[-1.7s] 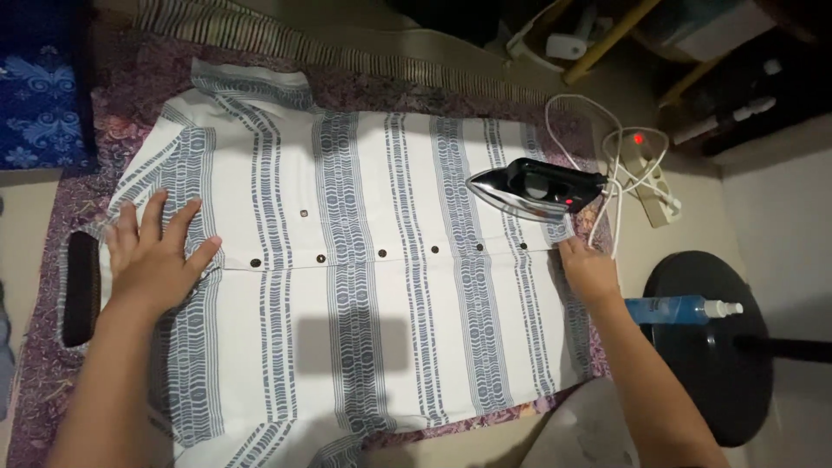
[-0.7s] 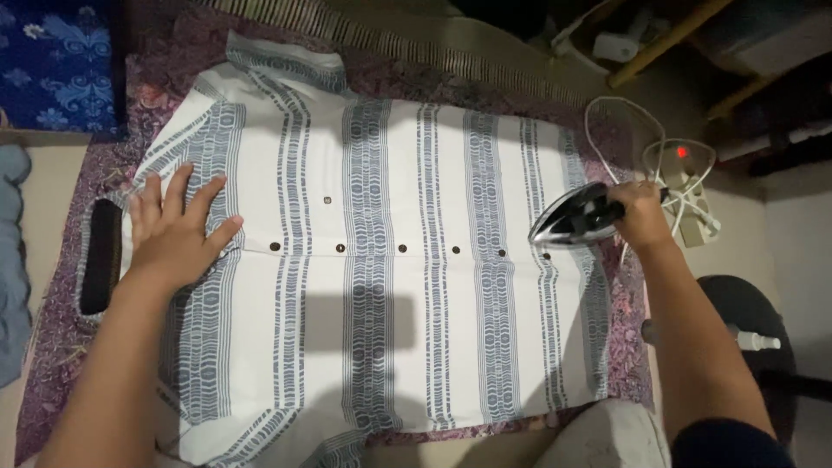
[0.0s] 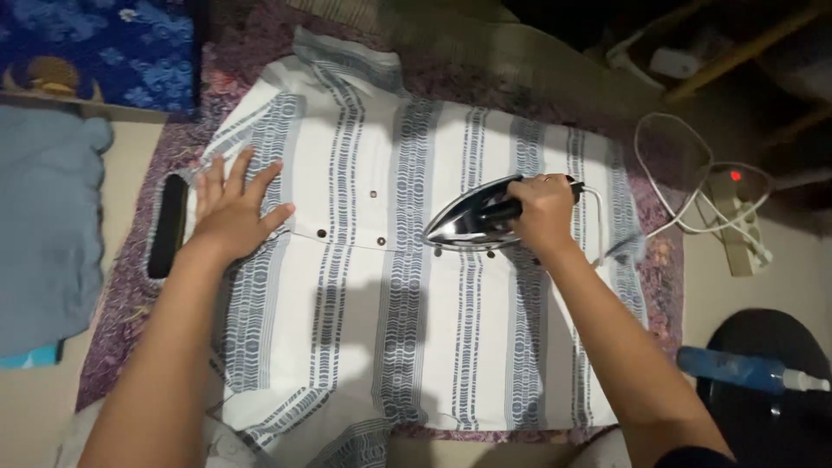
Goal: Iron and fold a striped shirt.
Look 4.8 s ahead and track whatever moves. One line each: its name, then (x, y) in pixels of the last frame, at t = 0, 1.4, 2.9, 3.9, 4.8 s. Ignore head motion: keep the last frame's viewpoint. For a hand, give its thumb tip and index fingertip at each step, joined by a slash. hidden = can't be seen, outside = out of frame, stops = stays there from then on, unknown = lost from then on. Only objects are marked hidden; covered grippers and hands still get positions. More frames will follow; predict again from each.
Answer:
white and blue striped shirt: (408, 257) (408, 257) (408, 257) (449, 451) (469, 156)
black and silver iron: (491, 217) (434, 158) (664, 196) stops
left hand: (293, 210)/(276, 165) (290, 204)/(273, 158) (268, 216)/(233, 168) outside (293, 267)/(251, 274)
right hand: (519, 210)/(517, 192) (466, 134)/(463, 121) (601, 265)/(630, 244) outside (579, 271)/(600, 280)

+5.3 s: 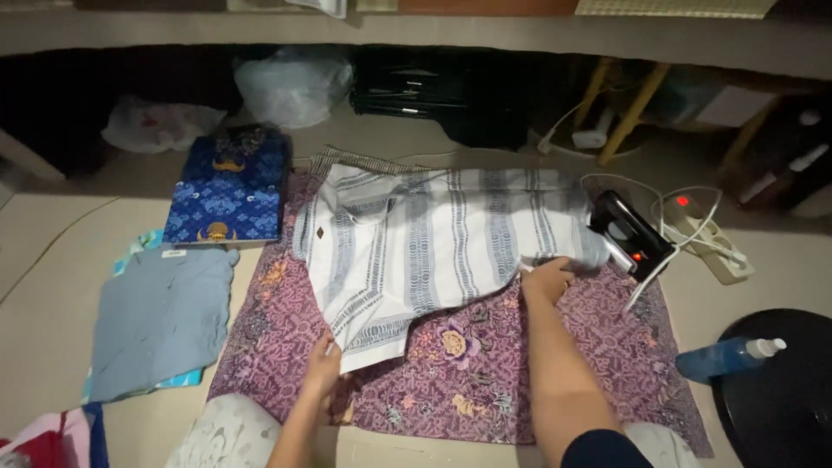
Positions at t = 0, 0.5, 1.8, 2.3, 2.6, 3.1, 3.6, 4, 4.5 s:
white and blue striped shirt: (435, 243) (430, 261) (446, 323) (437, 310) (435, 299) (411, 292) (420, 293) (444, 312) (419, 293)
left hand: (342, 342)/(348, 336) (304, 357)/(323, 362) (299, 383)/(286, 386) (285, 302)/(278, 306) (283, 302)/(275, 303) (275, 285)/(275, 287) (336, 299)/(334, 279) (355, 320)/(347, 280) (352, 318)/(338, 282)
right hand: (528, 267)/(568, 264) (550, 260)/(542, 260) (632, 368)/(649, 366) (409, 294)/(409, 274) (379, 241)/(397, 224) (314, 222)/(314, 211) (406, 270)/(416, 250) (500, 207)/(518, 200) (534, 285)/(557, 266)

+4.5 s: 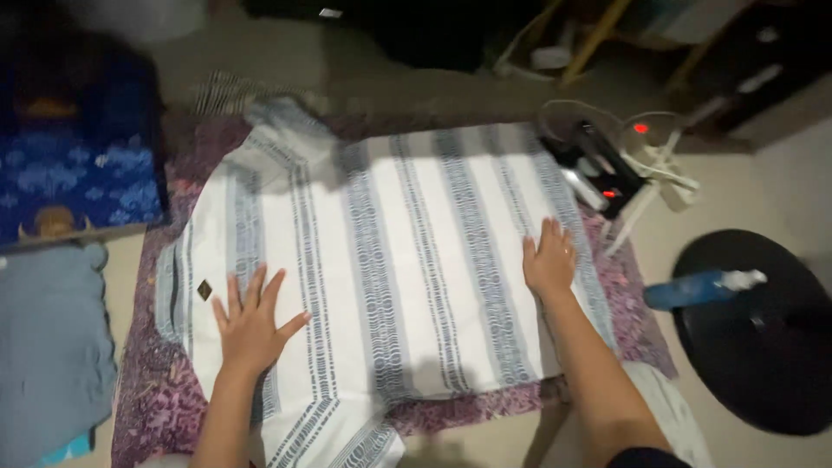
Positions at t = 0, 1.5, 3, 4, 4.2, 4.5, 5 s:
black and silver iron: (594, 169) (594, 169) (594, 169) (576, 161) (591, 179) (518, 252) (536, 286)
blue spray bottle: (698, 289) (517, 402) (590, 318) (674, 273) stops
left hand: (307, 317)/(279, 273) (510, 448)/(504, 411) (236, 426)/(221, 420) (211, 416)/(181, 406) (208, 416)/(185, 407) (209, 406)/(182, 402) (228, 399)/(156, 394)
right hand: (514, 243)/(535, 218) (599, 355)/(556, 392) (593, 262)/(590, 282) (576, 168)/(603, 149) (594, 160)/(616, 152) (533, 254)/(534, 225) (542, 270)/(546, 259)

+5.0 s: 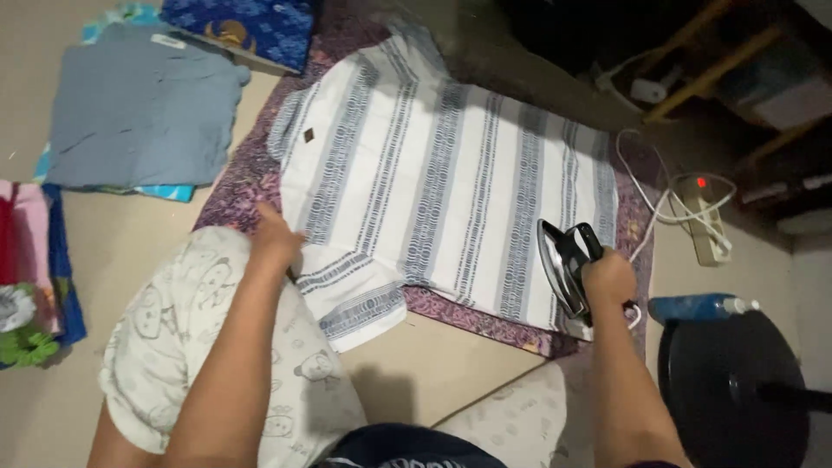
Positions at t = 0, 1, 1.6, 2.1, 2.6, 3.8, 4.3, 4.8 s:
black and silver iron: (575, 269) (340, 195) (516, 219) (499, 269) (536, 238) (545, 208) (552, 216) (522, 178)
left hand: (297, 236)/(254, 203) (304, 245)/(265, 202) (297, 237)/(299, 215) (308, 172)/(302, 149) (317, 168)/(299, 148) (323, 160)/(304, 147) stops
right hand: (586, 258)/(592, 252) (354, 183)/(349, 177) (529, 211)/(535, 209) (523, 267)/(524, 250) (564, 238)/(569, 219) (573, 205)/(578, 193) (581, 209)/(581, 195) (546, 176)/(542, 159)

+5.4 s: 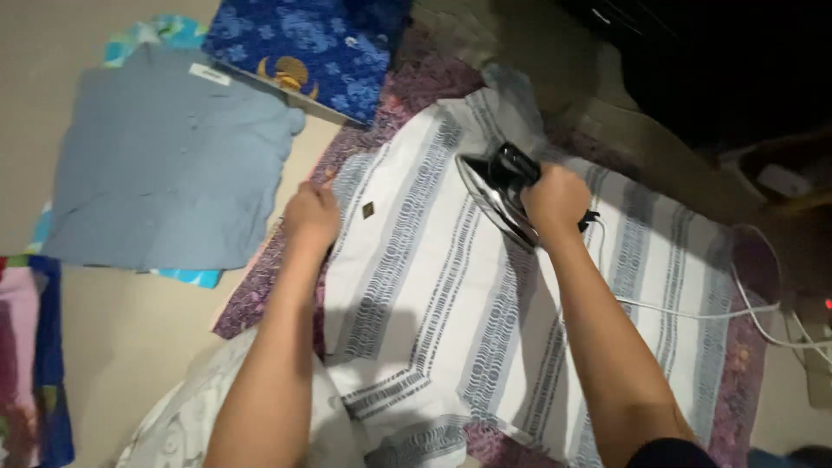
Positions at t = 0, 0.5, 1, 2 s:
black and silver iron: (510, 192) (439, 150) (426, 202) (501, 251)
right hand: (525, 195)/(528, 178) (463, 137)/(462, 130) (450, 190)/(442, 170) (518, 242)/(515, 226)

